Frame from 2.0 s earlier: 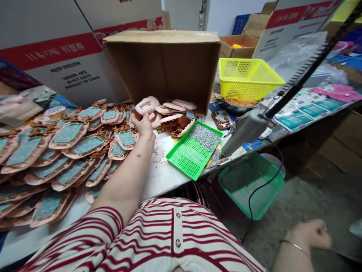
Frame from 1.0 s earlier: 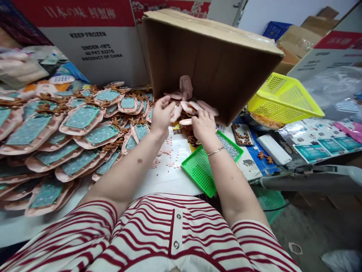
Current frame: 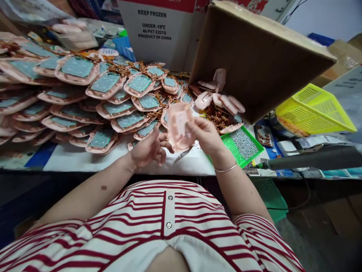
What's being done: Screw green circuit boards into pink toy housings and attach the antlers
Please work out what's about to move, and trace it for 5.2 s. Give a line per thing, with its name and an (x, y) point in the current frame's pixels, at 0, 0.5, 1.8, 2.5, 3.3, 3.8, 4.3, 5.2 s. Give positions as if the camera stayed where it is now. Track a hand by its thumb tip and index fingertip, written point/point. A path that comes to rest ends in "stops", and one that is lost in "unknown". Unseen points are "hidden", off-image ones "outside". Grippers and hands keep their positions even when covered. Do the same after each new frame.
pink toy housing: (180, 126) (161, 172) (169, 163) (174, 170) (177, 174) (177, 177) (161, 164) (168, 177)
green circuit board: (183, 155) hidden (178, 168) (180, 171) (184, 176) (180, 171) (176, 167) (185, 148)
left hand: (160, 127)/(174, 142) (153, 155)/(166, 154) (160, 145)/(170, 140) (164, 153)/(171, 149) (168, 157)/(178, 149) (179, 161)/(181, 157) (167, 141)/(168, 138) (183, 171)/(177, 155)
right hand: (185, 122)/(184, 129) (182, 138)/(174, 132) (179, 159)/(177, 150) (180, 159)/(179, 152) (183, 160)/(178, 151) (178, 160)/(179, 151) (179, 171)/(176, 145) (182, 143)/(186, 148)

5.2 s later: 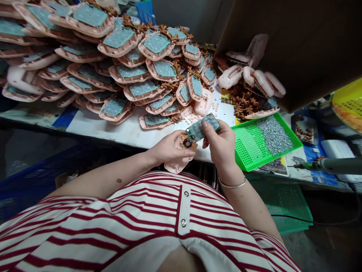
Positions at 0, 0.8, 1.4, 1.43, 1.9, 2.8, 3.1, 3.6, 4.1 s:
green circuit board: (203, 128) (208, 140) (201, 132) (201, 131) (199, 133) (187, 151) stops
left hand: (197, 154)/(192, 137) (193, 143)/(190, 139) (192, 148)/(191, 144) (191, 148)/(191, 144) (192, 148)/(191, 144) (190, 145)/(194, 138) (191, 143)/(194, 136) (190, 144)/(193, 135) (184, 138)/(190, 137)
right hand: (202, 119)/(204, 129) (203, 144)/(207, 136) (198, 125)/(201, 131) (198, 125)/(201, 131) (196, 128)/(198, 131) (189, 158)/(184, 154) (190, 158)/(185, 154) (190, 157)/(185, 152) (182, 163)/(184, 152)

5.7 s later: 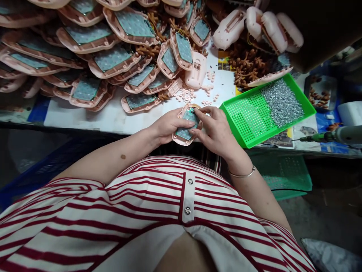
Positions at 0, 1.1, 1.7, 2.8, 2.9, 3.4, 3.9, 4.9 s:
pink toy housing: (186, 125) (210, 130) (209, 125) stops
green circuit board: (187, 125) (210, 129) (209, 125) stops
gray electric screwdriver: (348, 135) outside (356, 100) (343, 101) outside (360, 97) (342, 78) (333, 73)
left hand: (198, 126)/(199, 114) (221, 132)/(220, 123) (222, 125)/(216, 117) (221, 124)/(216, 116) (221, 124)/(215, 116) (220, 126)/(217, 115) (223, 125)/(219, 114) (223, 126)/(219, 116)
right hand: (190, 129)/(191, 110) outside (271, 97)/(284, 69) (266, 100)/(266, 94) (295, 104)/(306, 89) (288, 108)/(296, 91) (271, 84)/(268, 51) (260, 90)/(249, 85)

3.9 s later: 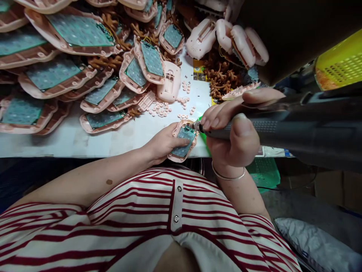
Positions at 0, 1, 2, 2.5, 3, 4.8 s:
pink toy housing: (183, 141) (183, 141) (189, 154) (189, 154) (190, 154) (181, 150)
green circuit board: (184, 142) (184, 141) hidden hidden hidden (181, 151)
gray electric screwdriver: (286, 128) (280, 119) hidden hidden hidden (282, 130)
left hand: (195, 142)/(193, 127) (196, 143)/(194, 129) (184, 157)/(203, 147) (181, 156)/(202, 146) (183, 157)/(204, 148) (190, 155)/(191, 146)
right hand: (227, 124)/(226, 80) (220, 123)/(212, 113) unknown

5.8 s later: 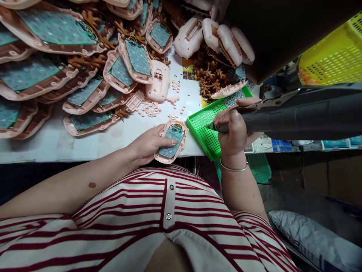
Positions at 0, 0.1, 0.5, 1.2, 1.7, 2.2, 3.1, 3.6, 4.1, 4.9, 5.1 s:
pink toy housing: (171, 142) (171, 141) (167, 128) (166, 128) (167, 128) (169, 143) (170, 143) (169, 139) (155, 130) (157, 120) (156, 119)
green circuit board: (172, 142) (171, 141) (167, 127) (167, 128) (167, 128) (170, 144) (170, 143) (169, 139) (156, 129) (158, 119) (156, 118)
gray electric screwdriver: (283, 119) (282, 119) (275, 156) (253, 159) (246, 152) (277, 149) (250, 114) (317, 160) (344, 152) outside outside
left hand: (181, 143)/(182, 133) (180, 140)/(180, 129) (177, 127)/(174, 117) (176, 128)/(173, 119) (177, 129)/(175, 116) (180, 146)/(180, 128) (180, 145)/(179, 135) (177, 140)/(180, 128) (162, 130)/(168, 119) (163, 119)/(169, 111) (161, 117)/(168, 108)
right hand: (230, 114)/(235, 100) (229, 116)/(234, 103) (233, 147)/(245, 134) (199, 155)/(204, 138) (186, 151)/(193, 138) (227, 142)/(231, 122) (192, 120)/(196, 103) (305, 154)/(325, 133) (284, 157)/(314, 135) (210, 95)/(215, 93) (204, 87)/(212, 83)

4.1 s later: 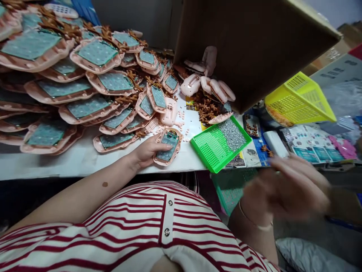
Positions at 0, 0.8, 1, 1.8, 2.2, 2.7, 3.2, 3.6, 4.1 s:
pink toy housing: (167, 147) (168, 140) (167, 139) (165, 138) (162, 141) (164, 150) stops
green circuit board: (167, 147) (169, 139) (168, 138) (166, 137) (163, 140) (164, 150) stops
gray electric screwdriver: (287, 155) (305, 143) stops
brown toy antlers: hidden hidden hidden hidden (185, 127) (191, 134) (183, 138) stops
left hand: (174, 147)/(176, 139) (174, 139)/(177, 133) (173, 137)/(176, 130) (171, 137)/(175, 130) (169, 140)/(174, 132) (171, 151)/(176, 142) (173, 155)/(178, 148) stops
right hand: (259, 160)/(268, 145) (206, 122)/(209, 120) (201, 115)/(206, 113) (218, 98)/(218, 93) (184, 119)/(186, 116) (188, 131)/(190, 116) (183, 140)/(177, 124) (182, 142)/(176, 129) (182, 140)/(180, 127)

